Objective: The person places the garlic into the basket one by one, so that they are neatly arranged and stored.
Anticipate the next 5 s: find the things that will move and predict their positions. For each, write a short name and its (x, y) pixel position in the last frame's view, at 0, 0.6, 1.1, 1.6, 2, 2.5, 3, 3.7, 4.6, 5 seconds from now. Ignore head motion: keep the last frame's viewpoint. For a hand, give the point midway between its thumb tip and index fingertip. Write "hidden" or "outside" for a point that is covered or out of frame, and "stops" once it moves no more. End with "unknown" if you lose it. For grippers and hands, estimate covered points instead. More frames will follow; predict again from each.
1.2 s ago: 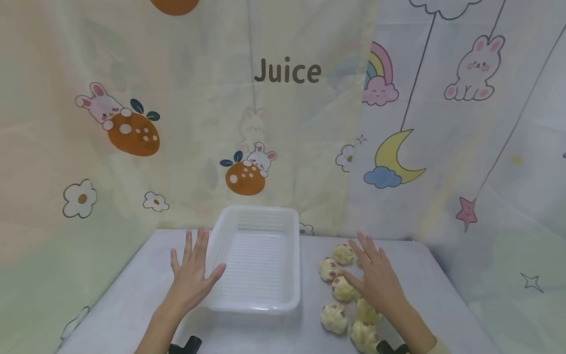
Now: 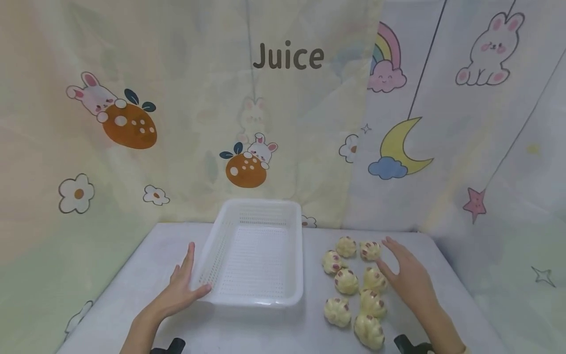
right hand: (385, 254) (381, 264) (382, 260) (382, 259) (382, 262) (377, 265) (374, 266) (372, 269) (375, 272) (376, 276)

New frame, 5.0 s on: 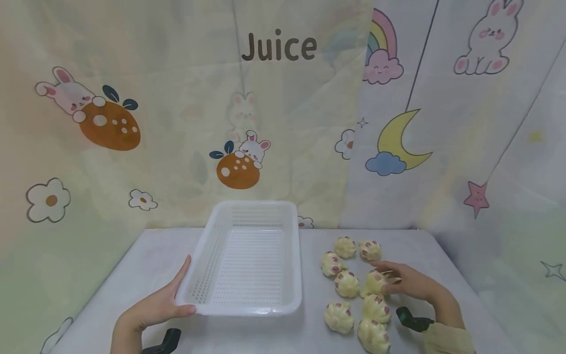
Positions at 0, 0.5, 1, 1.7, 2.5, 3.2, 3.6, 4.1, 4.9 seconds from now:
garlic bulb with purple spots: (377, 282) (378, 282) (383, 282) (384, 277) (386, 275) (386, 274) (385, 273) (389, 273) (389, 267)
right hand: (378, 278) (379, 282) (385, 283) (389, 280) (387, 272) (388, 272) (388, 274) (392, 274) (392, 268)

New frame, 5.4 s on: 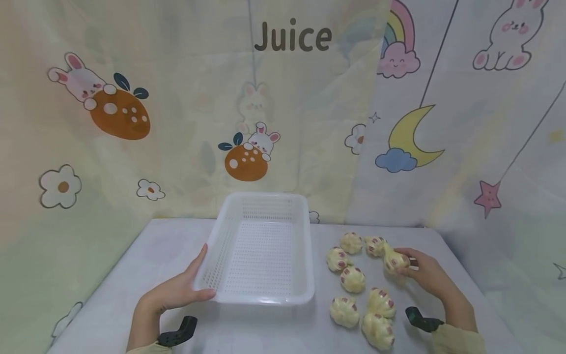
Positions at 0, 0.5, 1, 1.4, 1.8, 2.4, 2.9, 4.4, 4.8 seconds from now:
garlic bulb with purple spots: (395, 262) (393, 260) (391, 258) (388, 257) (381, 254) (370, 252) (364, 251) (345, 256) (338, 258)
right hand: (399, 264) (396, 263) (393, 261) (391, 260) (385, 257) (374, 254) (367, 254) (350, 258) (344, 260)

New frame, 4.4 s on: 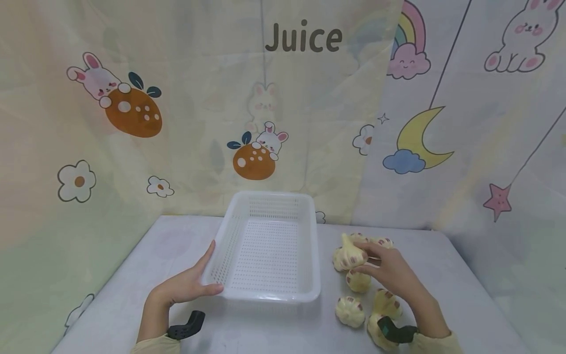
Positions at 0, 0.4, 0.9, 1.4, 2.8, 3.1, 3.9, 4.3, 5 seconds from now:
garlic bulb with purple spots: (352, 256) (345, 257) (337, 258) (331, 259) (328, 255) (329, 253) (318, 239) (313, 232) (295, 216)
right hand: (357, 258) (350, 260) (342, 261) (335, 263) (333, 258) (333, 257) (322, 242) (316, 232) (299, 216)

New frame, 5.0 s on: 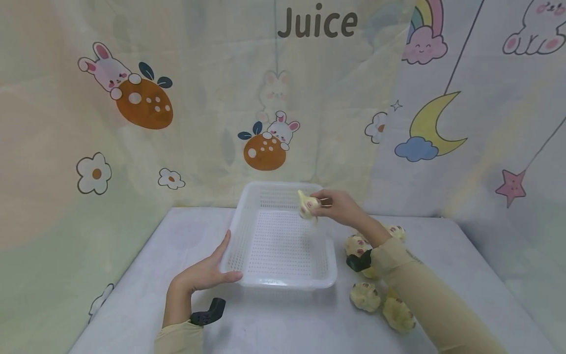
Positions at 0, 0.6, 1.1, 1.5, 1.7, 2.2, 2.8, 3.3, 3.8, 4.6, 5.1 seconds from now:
garlic bulb with purple spots: (309, 206) (298, 195) (288, 197) (278, 201) (275, 205) (269, 210) (268, 211) (265, 212) stops
right hand: (312, 206) (303, 195) (293, 199) (284, 204) (280, 208) (276, 212) (274, 212) (271, 215) (270, 216) stops

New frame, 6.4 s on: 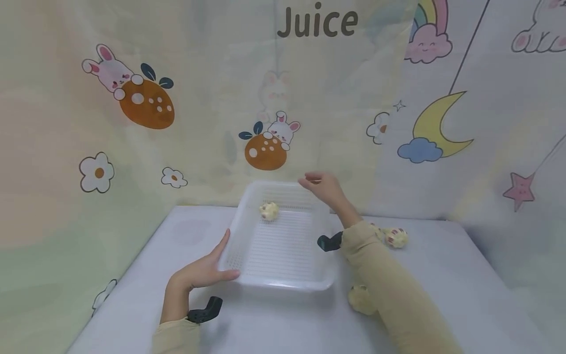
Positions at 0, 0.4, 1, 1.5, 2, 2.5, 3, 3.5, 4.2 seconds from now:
right hand: (305, 179) (336, 186) (409, 219) (416, 237) (413, 236) (408, 235) (404, 236) stops

